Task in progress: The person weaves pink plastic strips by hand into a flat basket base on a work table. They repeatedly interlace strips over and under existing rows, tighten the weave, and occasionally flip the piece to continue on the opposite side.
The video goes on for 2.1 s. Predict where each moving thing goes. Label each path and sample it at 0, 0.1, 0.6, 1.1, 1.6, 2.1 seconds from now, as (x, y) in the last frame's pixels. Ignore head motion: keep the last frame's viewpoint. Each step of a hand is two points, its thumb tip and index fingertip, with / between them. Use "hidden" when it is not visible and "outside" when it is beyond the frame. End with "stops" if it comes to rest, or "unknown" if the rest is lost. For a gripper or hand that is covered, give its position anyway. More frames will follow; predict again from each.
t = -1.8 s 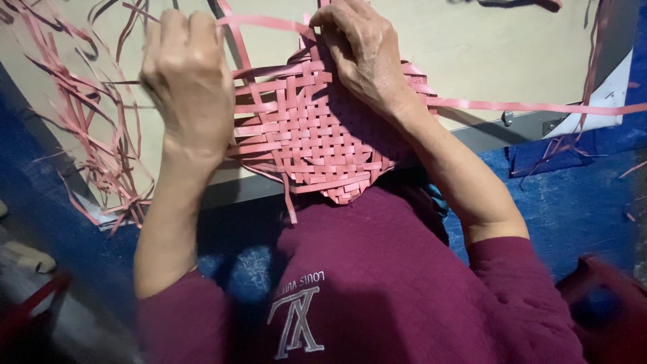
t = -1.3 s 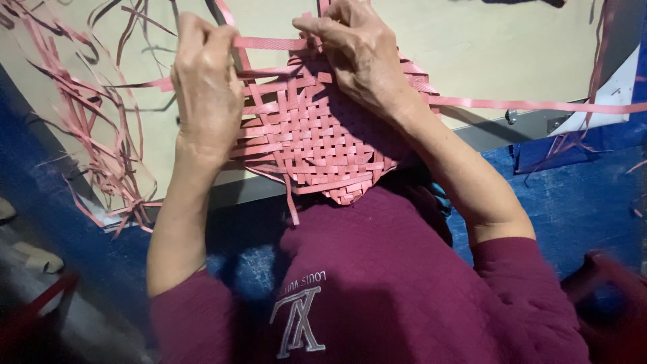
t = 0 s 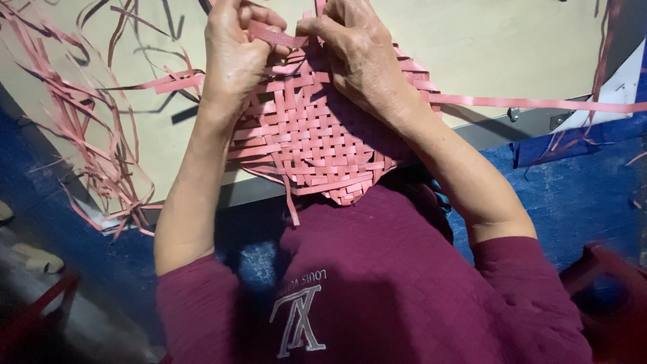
left hand: (267, 39)/(269, 1) (271, 23)/outside (258, 12)/(268, 15) (280, 20)/(278, 24) (288, 27)/(282, 23) (279, 28)/(280, 26)
right hand: (316, 34)/(302, 30) (314, 33)/(301, 27) (306, 38)/(299, 31) (307, 38)/(298, 29) (302, 44)/(298, 35) (327, 29)/(301, 20)

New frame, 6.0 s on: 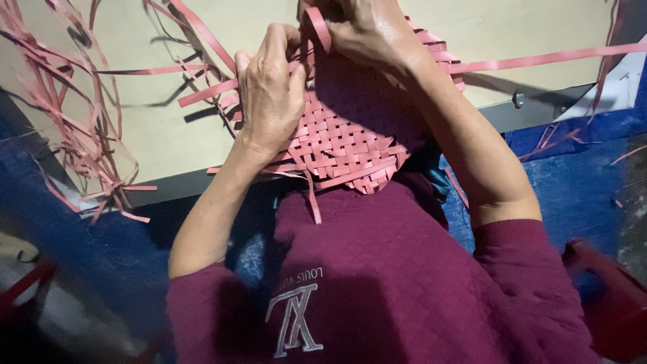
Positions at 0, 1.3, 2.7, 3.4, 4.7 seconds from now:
pink woven basket base: (346, 109) (359, 113) (352, 113) (350, 112) (328, 110)
left hand: (290, 67)/(296, 47) (316, 77)/(320, 79) (341, 144)/(340, 146) (344, 151)/(337, 161) (295, 84)/(278, 56)
right hand: (307, 13)/(319, 13) (309, 33)/(305, 36) (308, 15)/(296, 23) unknown

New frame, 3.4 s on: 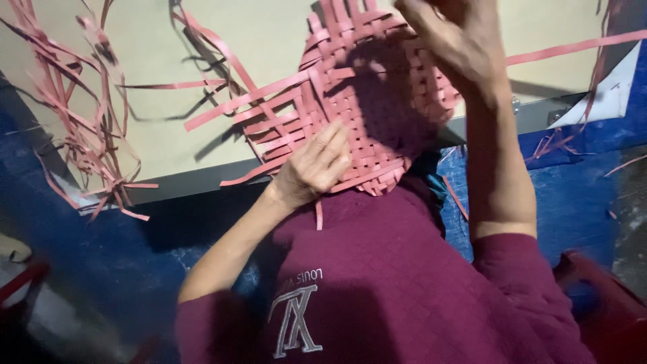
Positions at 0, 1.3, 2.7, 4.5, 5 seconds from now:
pink woven basket base: (356, 106) (335, 104) (344, 102) (355, 125) (351, 90)
left hand: (350, 144)/(342, 155) (303, 79)/(289, 50) (275, 34)/(278, 5) (315, 49)/(305, 9) unknown

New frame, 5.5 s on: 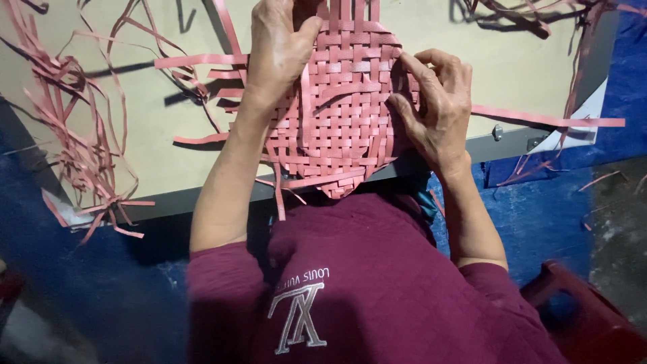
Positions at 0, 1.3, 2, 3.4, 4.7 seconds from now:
pink woven basket base: (342, 109) (332, 112) (340, 115) (353, 144) (352, 154)
loose pile of pink plastic strips: (69, 116) (59, 112) (113, 56) (129, 76) (129, 76)
right hand: (389, 92)/(407, 51) (385, 96)/(393, 62) (390, 99)/(403, 62) (353, 43)/(363, 36) (357, 73)/(341, 65)

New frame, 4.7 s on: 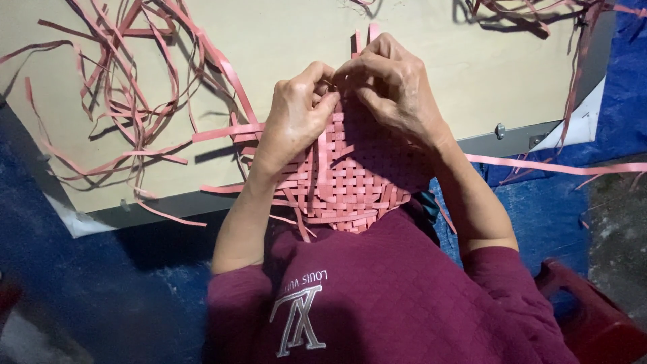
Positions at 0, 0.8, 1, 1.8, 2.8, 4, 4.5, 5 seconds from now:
pink woven basket base: (352, 159) (354, 153) (353, 153) (356, 157) (345, 155) (305, 94) (338, 74) (372, 65)
left hand: (336, 93)/(341, 86) (338, 88)/(340, 77) (355, 80)/(351, 82) (349, 84)/(353, 87) (322, 70)/(335, 80) (375, 120)/(398, 79) (396, 115)/(427, 83) (416, 114)/(454, 78)
right hand: (356, 79)/(340, 71) (416, 60)/(403, 29) (387, 75)/(379, 45) (382, 87)/(387, 85) (359, 83)/(359, 53) outside (549, 167)/(560, 163) (442, 169)/(448, 164)

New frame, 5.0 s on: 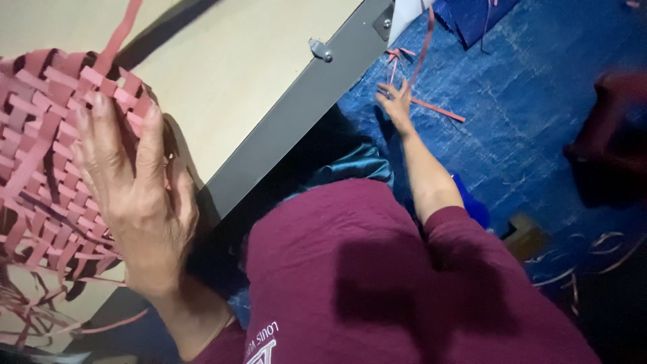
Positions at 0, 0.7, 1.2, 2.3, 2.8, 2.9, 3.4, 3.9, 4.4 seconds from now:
pink woven basket base: (61, 157) (58, 181) (57, 302) (57, 302) (57, 302) (57, 302) (57, 302) (153, 221) (162, 210)
bent pink plastic strip: (396, 59) (415, 94) (316, 136) (203, 100) (153, 161) (159, 159) (168, 105) (165, 27) (169, 35)
left hand: (177, 153)/(150, 106) (178, 176)/(140, 141) (136, 268)/outside (15, 281)/outside (17, 279)/outside (19, 277)/outside outside (71, 168)/(12, 156) (76, 186)/(51, 173)
right hand: (378, 94)/(384, 82) (416, 114)/(404, 115) (245, 238)/(258, 240) outside outside outside (50, 212)/(54, 197) (38, 154)/(38, 127) (52, 153)/(61, 143)

